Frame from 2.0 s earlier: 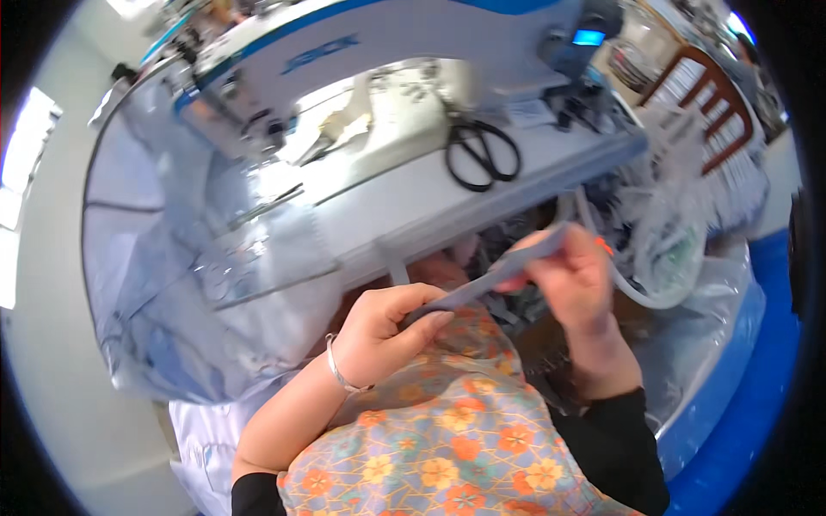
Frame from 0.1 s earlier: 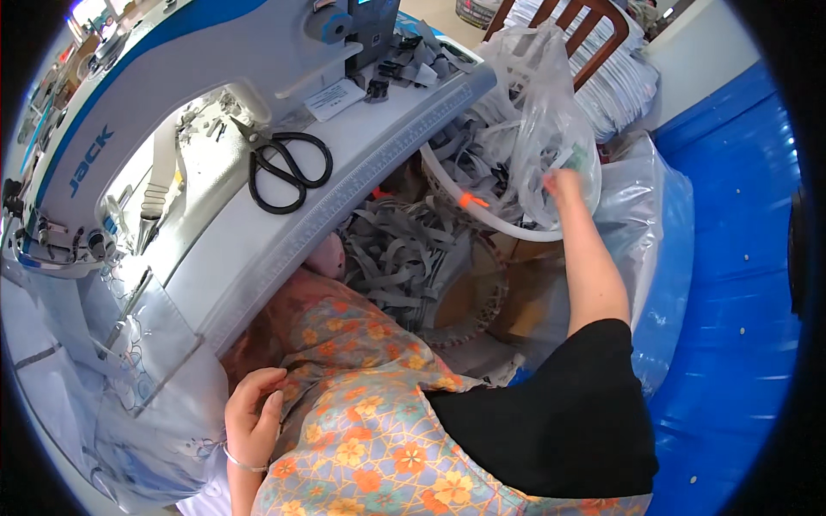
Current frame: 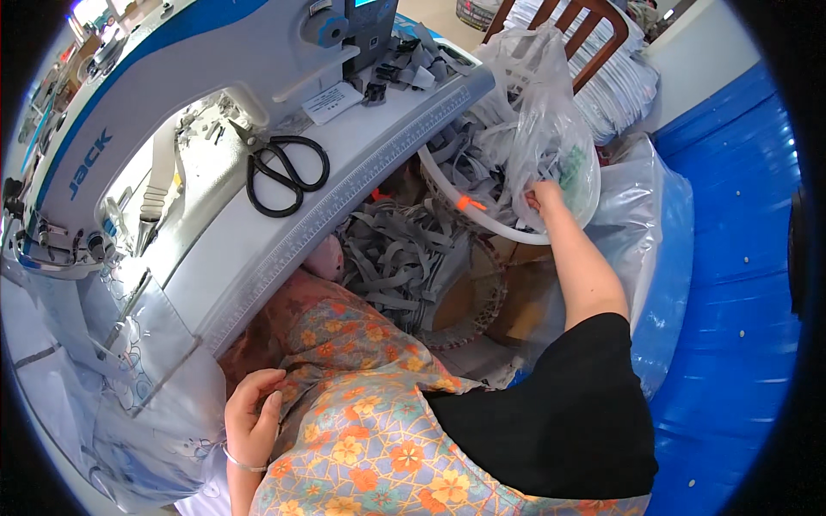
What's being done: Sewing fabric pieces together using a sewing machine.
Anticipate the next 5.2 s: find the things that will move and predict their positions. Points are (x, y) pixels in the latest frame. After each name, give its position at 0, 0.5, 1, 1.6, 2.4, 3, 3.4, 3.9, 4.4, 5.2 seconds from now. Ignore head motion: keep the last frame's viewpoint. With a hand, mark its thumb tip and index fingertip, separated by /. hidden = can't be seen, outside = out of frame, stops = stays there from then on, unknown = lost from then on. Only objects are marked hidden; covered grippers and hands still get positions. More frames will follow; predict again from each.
translucent plastic bag: (545, 123) (543, 124) (545, 130) (545, 120) (547, 125) (539, 142) stops
bunch of pale lavender fabric strips: hidden hidden (545, 199) (550, 133) (528, 176) stops
pale lavender fabric strip: hidden hidden hidden hidden hidden hidden (532, 157) (455, 142) (295, 188) (187, 445)
left hand: (273, 396)/(279, 377) (281, 390)/(288, 374) (289, 396)/(292, 381) (291, 400)/(295, 385) (283, 402)/(288, 388) (287, 396)/(290, 380) (290, 400)/(293, 384) (283, 364)/(271, 310) (250, 260)/(308, 260) (152, 435)/(171, 372)
right hand: (526, 183)/(527, 184) (550, 157)/(550, 158) (543, 180)/(546, 177) (535, 151)/(541, 137) (502, 193)/(494, 180) (537, 167)/(535, 161) (527, 162)/(529, 156) (479, 147)/(472, 158) (385, 278)/(344, 218) (158, 426)/(182, 422)

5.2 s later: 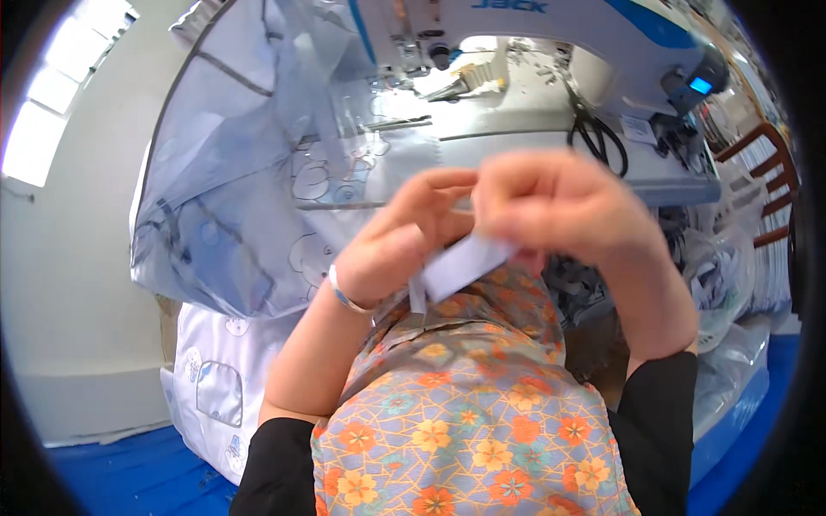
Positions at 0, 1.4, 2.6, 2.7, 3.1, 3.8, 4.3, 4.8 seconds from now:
pale blue printed fabric cover with clear plastic layer: (265, 174) (270, 167) (275, 156) (277, 156) (280, 163) (282, 171) stops
pale lavender fabric strip: (458, 266) (386, 200) (417, 157) (405, 123) (419, 227) (420, 208) (421, 206) (421, 221)
left hand: (418, 227)/(480, 199) (334, 163)/(336, 157) (402, 117)/(408, 125) (403, 118)/(408, 127) (407, 130)/(407, 126) (411, 123)/(404, 121) (415, 131)/(410, 125) (359, 293)/(347, 247)
right hand: (490, 222)/(505, 240) (430, 251)/(394, 219) (411, 198)/(399, 168) (386, 297)/(349, 288) (425, 155)/(410, 132) (437, 173)/(429, 155) (433, 156)/(426, 144) (427, 161)/(420, 150)

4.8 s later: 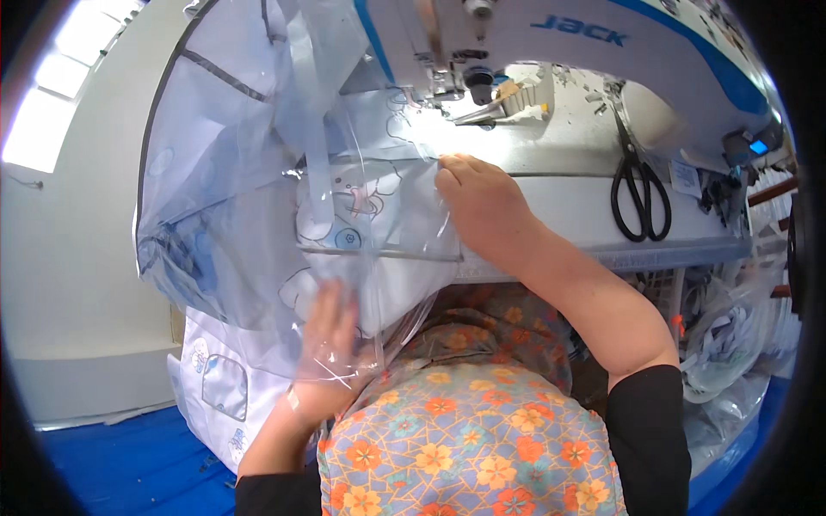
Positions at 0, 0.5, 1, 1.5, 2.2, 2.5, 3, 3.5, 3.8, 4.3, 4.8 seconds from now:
pale blue printed fabric cover with clear plastic layer: (290, 200) (282, 189) (277, 187) (280, 190) (285, 188) (284, 184) (279, 185) (277, 182) (285, 174) (274, 178) (287, 170)
pale lavender fabric strip: (437, 263) (437, 283) (429, 274) (433, 257) (430, 251) (436, 253) (455, 239) (467, 240) (467, 233) (452, 233) (393, 157)
left hand: (367, 337)/(356, 288) (436, 175)/(449, 148) (433, 181)/(448, 150) (436, 172)/(447, 144) (433, 161)/(438, 139) (436, 162)/(444, 140) (438, 158)/(440, 154) (446, 170)/(444, 159) (453, 165)/(446, 155) (438, 276)/(431, 217) (379, 197)/(380, 194)
right hand: (451, 195)/(444, 181) (457, 264)/(443, 226) (451, 261)/(440, 243) (466, 311)/(458, 287) (488, 142)/(469, 144) (490, 131)/(469, 137) (493, 117)/(471, 125) (491, 120)/(491, 111) (506, 96)/(505, 89) (488, 192)/(489, 188) (369, 210)/(377, 167)

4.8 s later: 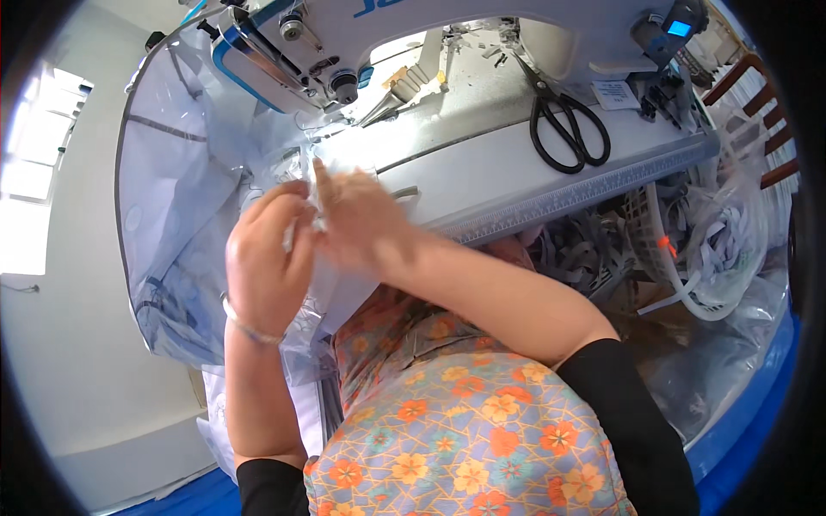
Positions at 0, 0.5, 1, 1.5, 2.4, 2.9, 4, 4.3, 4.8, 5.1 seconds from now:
pale blue printed fabric cover with clear plastic layer: (226, 213) (232, 229) (240, 238) (237, 225) (237, 222) (240, 216) (214, 283) (223, 274) (230, 261) (235, 258)
pale lavender fabric strip: (310, 174) (310, 184) (310, 195) (295, 153) (294, 135) (294, 135) hidden hidden hidden hidden
left hand: (299, 212)/(301, 209) (367, 256)/(369, 247) (378, 246)/(378, 226) (365, 195)/(368, 176) (370, 182)/(378, 169) (372, 175)/(378, 164) (251, 312)/(243, 323) (270, 313)/(256, 322) (263, 310)/(255, 302) (252, 276)/(230, 250)
right hand: (311, 228)/(307, 187) (392, 305)/(383, 288) (374, 304)/(373, 289) (384, 260)/(371, 260) (393, 145)/(373, 132) (396, 148)/(380, 140) (295, 327)/(293, 325) (362, 316)/(354, 308) (314, 309)/(310, 308) (349, 346)/(346, 349)

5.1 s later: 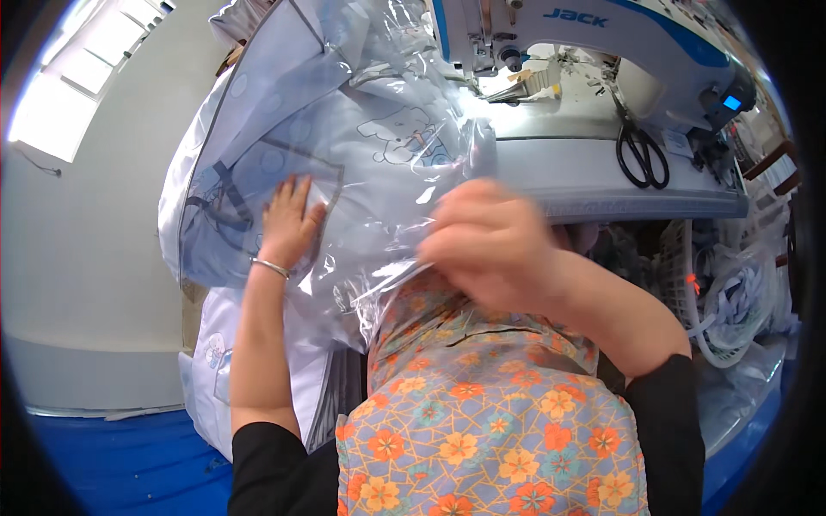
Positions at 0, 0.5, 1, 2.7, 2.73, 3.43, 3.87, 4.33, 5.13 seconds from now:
pale blue printed fabric cover with clear plastic layer: (329, 174) (337, 163) (339, 148) (350, 180) (351, 180) (353, 167) (352, 145) stops
left hand: (319, 210)/(303, 178) (467, 169)/(455, 138) (455, 115)/(447, 113) (473, 174)/(469, 177) (472, 174)/(470, 176) (475, 179)/(489, 142) (479, 146)/(479, 126) (469, 165)/(475, 132) (462, 156)/(482, 128)
right hand: (445, 274)/(446, 274) (489, 259)/(473, 257) (452, 148)/(452, 138) (505, 251)/(500, 229) (503, 252)/(497, 233) (501, 259)/(479, 240) (498, 214)/(478, 194) (510, 203)/(485, 185) (511, 187)/(487, 175)

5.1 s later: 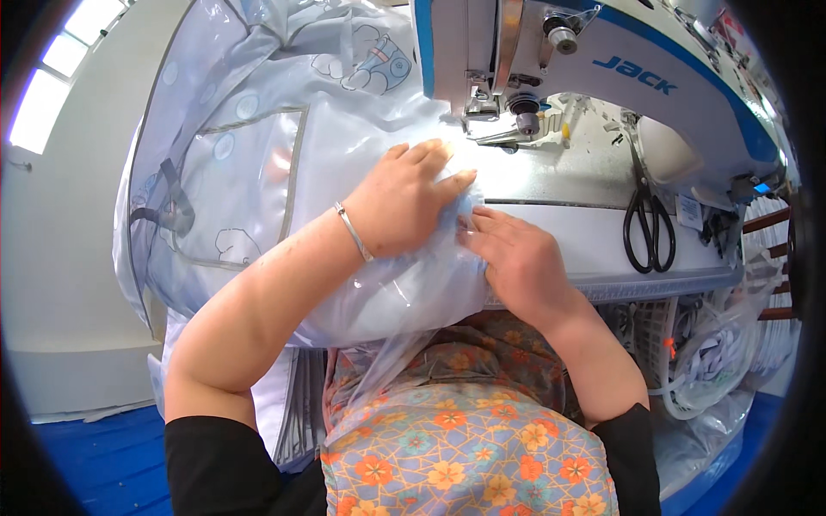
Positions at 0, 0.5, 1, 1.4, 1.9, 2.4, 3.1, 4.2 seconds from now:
pale blue printed fabric cover with clear plastic layer: (303, 181) (296, 197) (295, 180) (290, 224) (295, 232) (308, 203) (348, 184) (315, 171)
left hand: (437, 205)/(466, 172) (275, 259)/(245, 227) (253, 187)/(245, 160) (460, 223)/(448, 170) (430, 226)/(453, 184) (440, 226)/(471, 199) (450, 283)/(466, 228) (455, 210)/(453, 206)
right hand: (492, 254)/(465, 240) (486, 221)/(483, 186) (483, 336)/(471, 332) (442, 355)/(430, 341) (476, 314)/(461, 303) (486, 287)/(475, 278) (668, 304)/(671, 303) (407, 258)/(396, 235)

